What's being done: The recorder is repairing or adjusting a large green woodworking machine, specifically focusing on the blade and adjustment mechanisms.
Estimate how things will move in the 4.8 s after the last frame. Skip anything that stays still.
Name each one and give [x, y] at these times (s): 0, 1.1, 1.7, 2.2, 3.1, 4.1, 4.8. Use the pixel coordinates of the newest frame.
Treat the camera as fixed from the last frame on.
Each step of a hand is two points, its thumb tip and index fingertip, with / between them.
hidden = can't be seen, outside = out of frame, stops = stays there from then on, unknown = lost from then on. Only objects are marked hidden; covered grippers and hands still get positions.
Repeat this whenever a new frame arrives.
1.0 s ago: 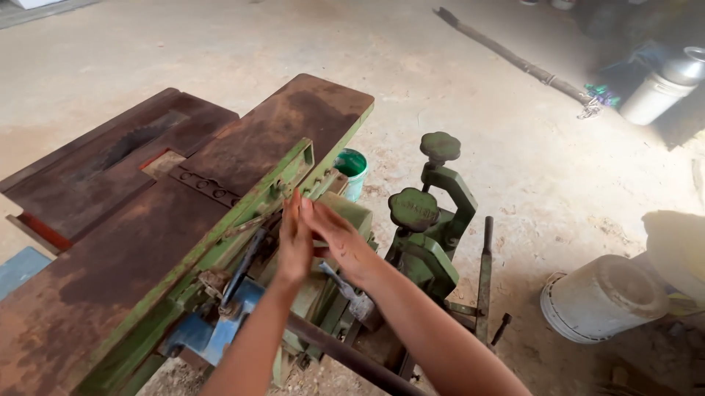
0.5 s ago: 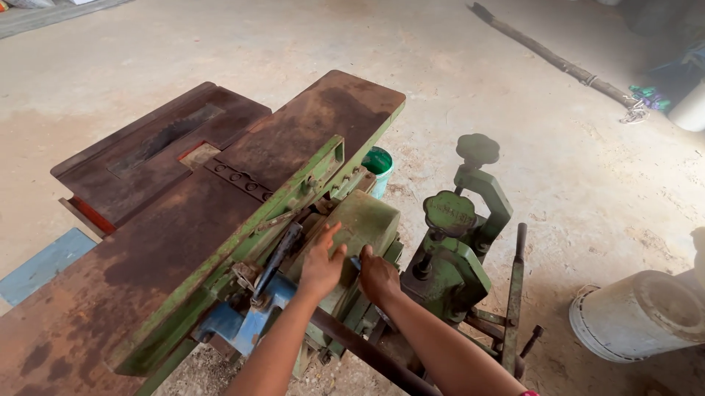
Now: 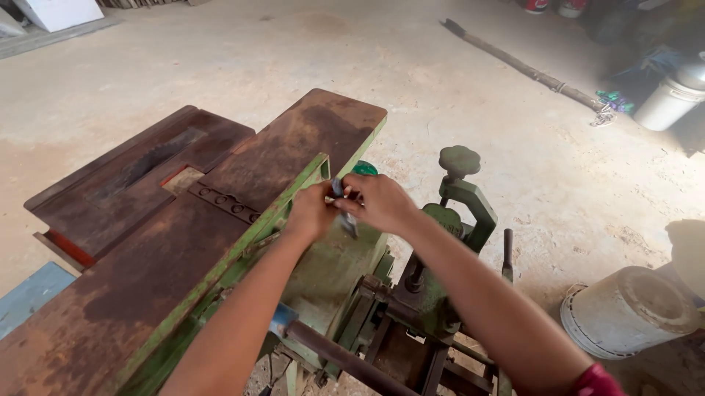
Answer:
small paintbrush with pale blue handle: [345, 213] [362, 209] [357, 238] [354, 242] [347, 217] [331, 228] [344, 207]
left hand: [340, 204]/[339, 188] [355, 207]/[351, 209] [357, 234]/[346, 231] [355, 230]/[346, 231] [336, 220]/[329, 221] [326, 210]/[319, 207] [333, 209]/[327, 210]
right hand: [338, 205]/[345, 196] [370, 217]/[367, 205] [380, 212]/[370, 205] [374, 213]/[369, 205] [375, 210]/[365, 201] [366, 219]/[349, 195] [371, 212]/[363, 204]

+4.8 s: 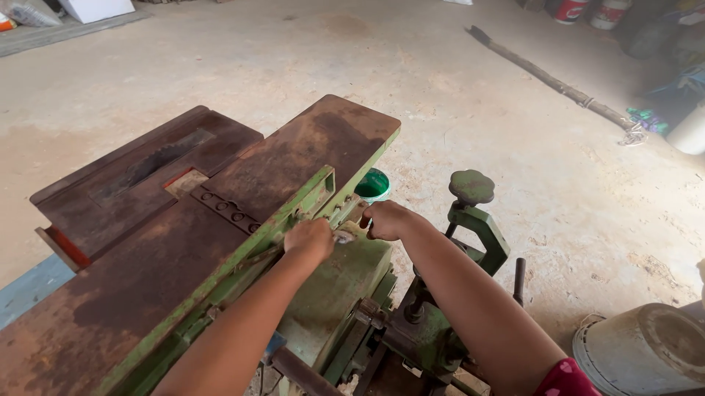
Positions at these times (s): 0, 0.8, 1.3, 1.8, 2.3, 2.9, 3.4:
small paintbrush with pale blue handle: [339, 235] [350, 236] [288, 172] [302, 192] [305, 197] [293, 188] [292, 182]
left hand: [329, 233]/[323, 233] [337, 246]/[335, 245] [292, 205]/[278, 179] [297, 217]/[301, 203] [300, 228]/[305, 212] [305, 224]/[298, 201] [313, 217]/[295, 197]
right hand: [370, 239]/[363, 227] [356, 214]/[350, 213] [343, 228]/[349, 201] [349, 228]/[360, 220] [349, 224]/[359, 210] [344, 225]/[358, 203] [331, 226]/[356, 189]

